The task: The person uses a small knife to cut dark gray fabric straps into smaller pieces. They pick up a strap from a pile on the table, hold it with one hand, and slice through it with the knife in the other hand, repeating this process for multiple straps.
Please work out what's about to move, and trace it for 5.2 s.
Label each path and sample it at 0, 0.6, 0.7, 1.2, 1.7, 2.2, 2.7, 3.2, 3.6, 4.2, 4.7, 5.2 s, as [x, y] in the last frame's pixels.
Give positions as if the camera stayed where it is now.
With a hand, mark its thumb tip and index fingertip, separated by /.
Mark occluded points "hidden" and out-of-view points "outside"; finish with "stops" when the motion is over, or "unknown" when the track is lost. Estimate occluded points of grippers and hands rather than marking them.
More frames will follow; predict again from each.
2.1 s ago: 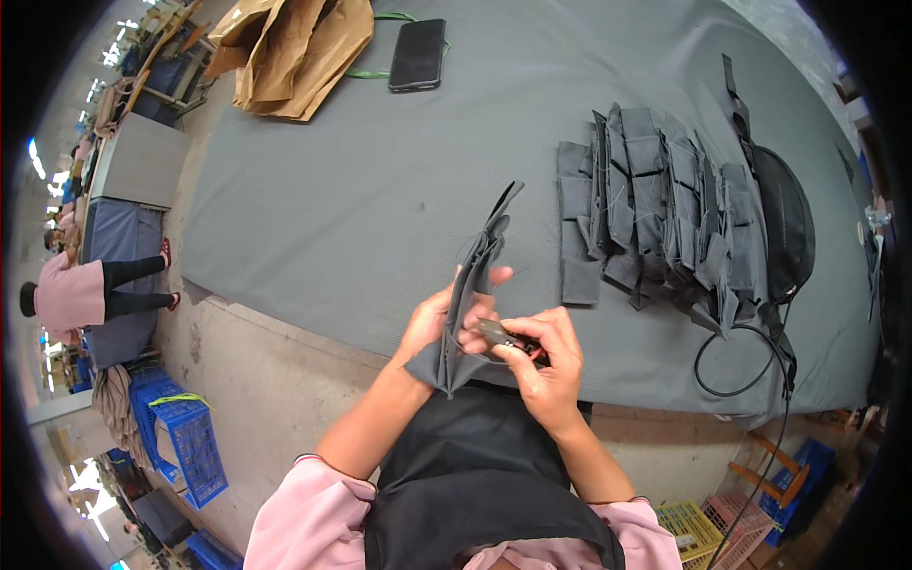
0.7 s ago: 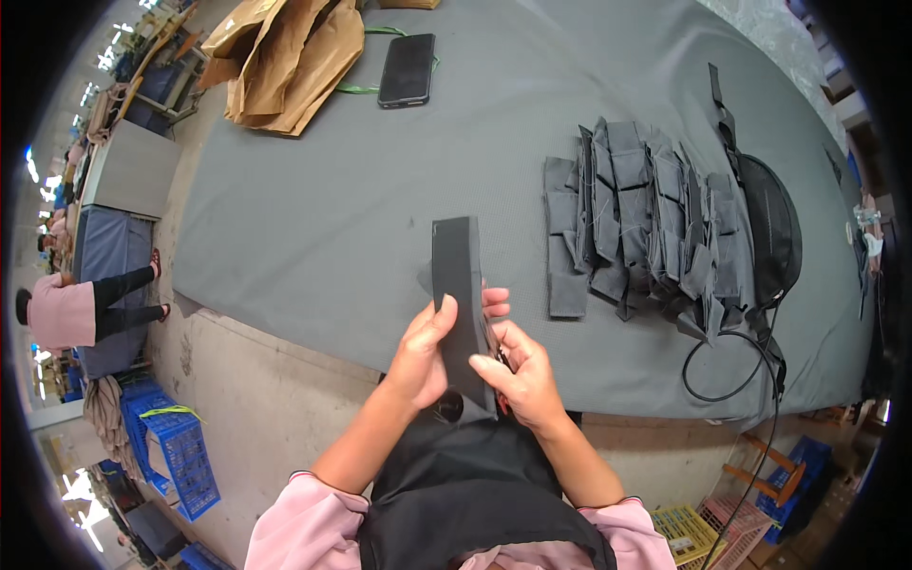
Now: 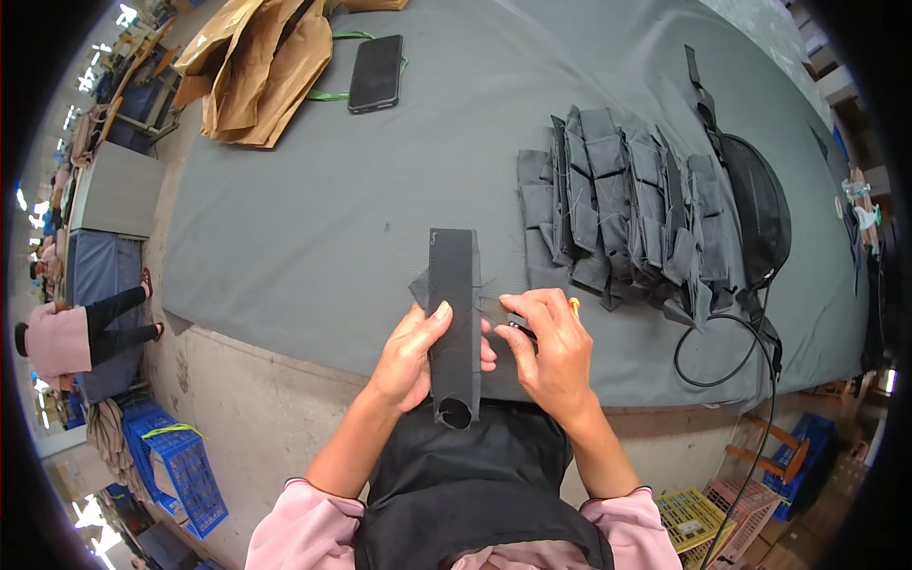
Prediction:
dark gray fabric strap: [455, 322] [457, 324] [456, 325] [459, 327] [463, 342] [470, 367] [462, 369] [449, 375] [435, 384] [433, 407] stops
black thread snips with orange cord: [514, 325] [518, 311] [515, 310] [525, 314] [487, 315] [530, 295] [533, 310] [521, 360] [538, 329] [526, 343] [530, 344] [527, 353]
left hand: [440, 298]/[472, 313] [446, 298]/[469, 315] [446, 298]/[469, 315] [454, 308]/[468, 309] [469, 326]/[478, 309] [452, 325]/[489, 305] [458, 315]/[485, 292] [452, 320]/[484, 299] [436, 332]/[471, 323] [453, 356]/[491, 358] [455, 353]/[488, 350] unknown
right hand: [507, 326]/[512, 301] [511, 316]/[515, 297] [511, 315]/[515, 297] [516, 318]/[521, 302] [496, 324]/[494, 303] [497, 313]/[493, 289] [522, 315]/[529, 293] [519, 324]/[503, 310] [524, 335]/[531, 312] [532, 354]/[528, 332] [532, 358]/[531, 334] [533, 362]/[531, 339]

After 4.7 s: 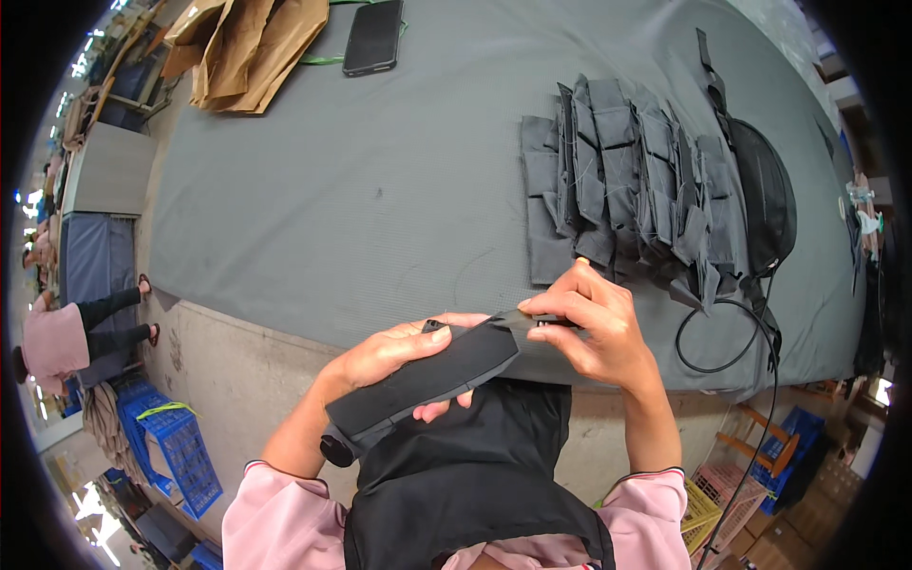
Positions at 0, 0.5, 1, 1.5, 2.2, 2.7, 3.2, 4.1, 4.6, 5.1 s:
dark gray fabric strap: [423, 382] [428, 378] [432, 373] [465, 318] [460, 330] [464, 332] [467, 329] [470, 310] [473, 322] [477, 334]
black thread snips with orange cord: [530, 319] [526, 328] [543, 319] [552, 310] [535, 324] [520, 319] [501, 324] [502, 351] [498, 338] [491, 339]
right hand: [532, 333]/[531, 308] [532, 339]/[531, 313] [530, 329]/[537, 308] [532, 314]/[546, 300] [516, 323]/[532, 302] [516, 324]/[523, 309] [498, 328]/[504, 304] [495, 353]/[487, 326] [495, 345]/[503, 316] [504, 348]/[501, 326]

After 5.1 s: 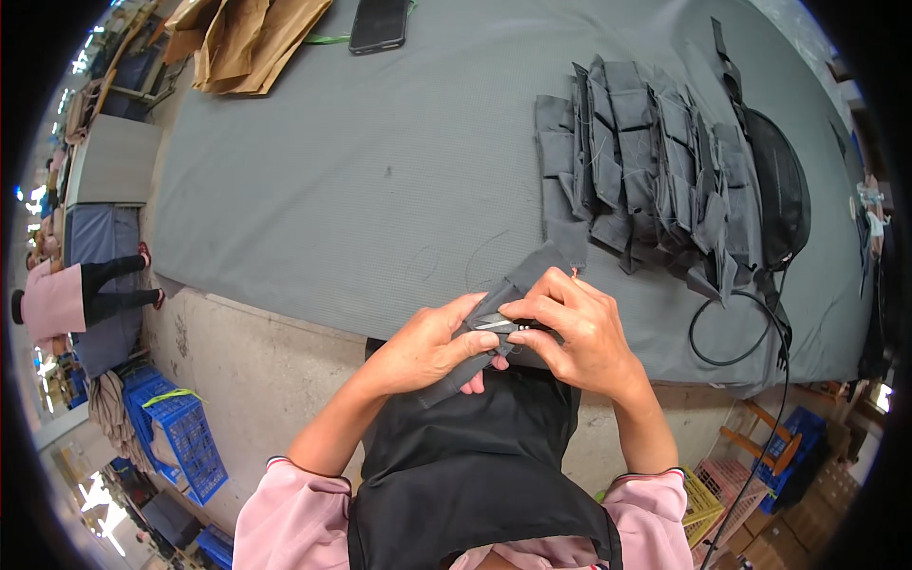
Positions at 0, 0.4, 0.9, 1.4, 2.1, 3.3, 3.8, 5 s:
dark gray fabric strap: [489, 319] [485, 315] [472, 274] [470, 275] [463, 280] [473, 289] [477, 292] [487, 295]
black thread snips with orange cord: [504, 325] [508, 316] [536, 322] [529, 318] [530, 292] [529, 268] [545, 272] [508, 275]
left hand: [498, 331]/[504, 313] [494, 326]/[501, 306] [472, 282]/[471, 255] [469, 280]/[474, 260] [456, 279]/[473, 275] [469, 294]/[485, 279] [474, 299]/[485, 275] [495, 317]/[489, 264]
right hand: [517, 334]/[515, 311] [512, 327]/[511, 303] [529, 328]/[537, 310] [519, 321]/[528, 302] [518, 301]/[529, 281] [528, 276]/[538, 253] [532, 279]/[541, 256] [515, 286]/[515, 263]

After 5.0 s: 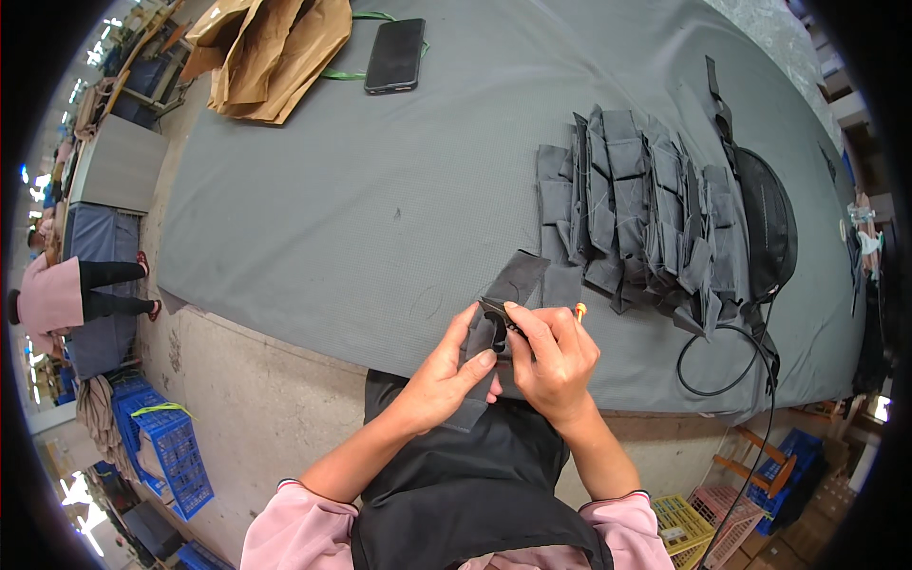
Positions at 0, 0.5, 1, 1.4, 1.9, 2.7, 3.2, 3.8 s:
dark gray fabric strap: [487, 333] [487, 332] [493, 336] [494, 333] [448, 277] [445, 268] [454, 279] [452, 281]
black thread snips with orange cord: [507, 316] [510, 323] [513, 321] [524, 317] [504, 363] [480, 382] [467, 417] [508, 358]
left hand: [495, 354]/[489, 304] [494, 352]/[485, 303] [499, 357]/[490, 306] [493, 344]/[493, 308] [441, 260]/[456, 259] [436, 253]/[452, 248] [451, 253]/[462, 246] [454, 257]/[461, 249]
right hand: [514, 326]/[515, 306] [515, 332]/[520, 312] [514, 328]/[522, 309] [522, 316]/[526, 299] [499, 373]/[505, 354] [481, 387]/[486, 367] [479, 398]/[466, 389] [498, 363]/[510, 344]

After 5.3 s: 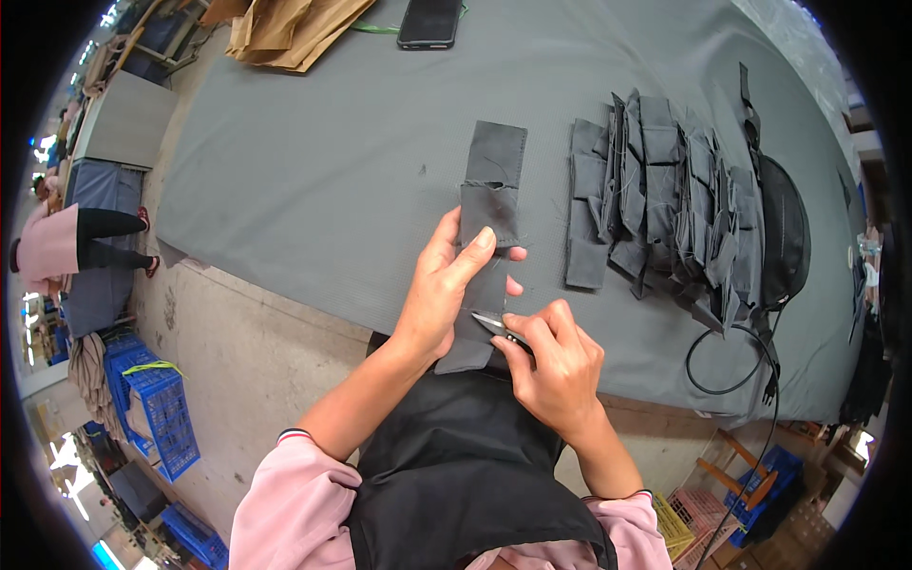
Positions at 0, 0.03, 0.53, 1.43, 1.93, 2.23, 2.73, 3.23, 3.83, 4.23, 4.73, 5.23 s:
dark gray fabric strap: [487, 242] [488, 243] [489, 247] [507, 296] [500, 322] [490, 329] [485, 338] [488, 325] [475, 316] [467, 298] [465, 315] [471, 310]
black thread snips with orange cord: [503, 331] [503, 328] [506, 331] [573, 246] [537, 260] [547, 308] [532, 322] [543, 332] [554, 318] [563, 354] [538, 312] [537, 321]
left hand: [490, 223]/[498, 214] [490, 223]/[498, 214] [488, 221]/[501, 220] [498, 319]/[475, 283] [511, 341]/[482, 324] [504, 327]/[472, 315] [504, 331]/[483, 317] [502, 321]/[500, 299] [483, 304]/[492, 279] [475, 298]/[476, 275] [471, 294]/[481, 258] [481, 302]/[486, 277]
right hand: [503, 340]/[514, 325] [502, 339]/[514, 325] [506, 339]/[518, 325] [547, 248]/[550, 255] [524, 267]/[521, 261] [534, 312]/[551, 286] [528, 334]/[540, 310] [513, 339]/[534, 322] [533, 323]/[554, 299] [549, 362]/[552, 366] [521, 321]/[541, 298] [523, 324]/[538, 302]

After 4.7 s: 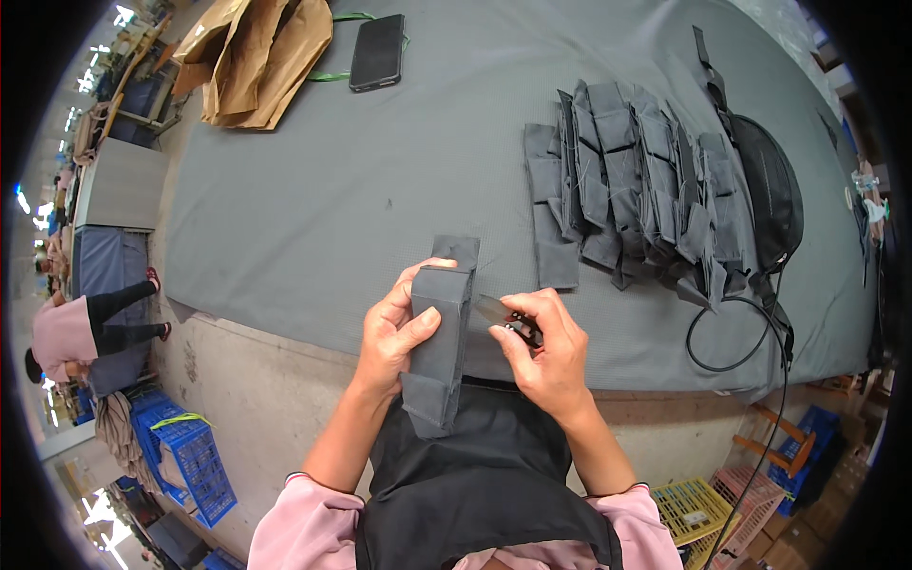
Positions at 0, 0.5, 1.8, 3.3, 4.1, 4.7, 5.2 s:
dark gray fabric strap: [439, 332] [444, 327] [453, 315] [465, 322] stops
left hand: [440, 313]/[448, 277] [451, 318]/[456, 294] [466, 340]/[453, 325] [469, 339]/[466, 334] [475, 341]/[473, 339] stops
right hand: [496, 331]/[510, 305] [498, 333]/[506, 311] [480, 331]/[490, 326] [522, 327]/[516, 307] [526, 330]/[522, 311] [514, 333]/[520, 307] [522, 338]/[521, 315]

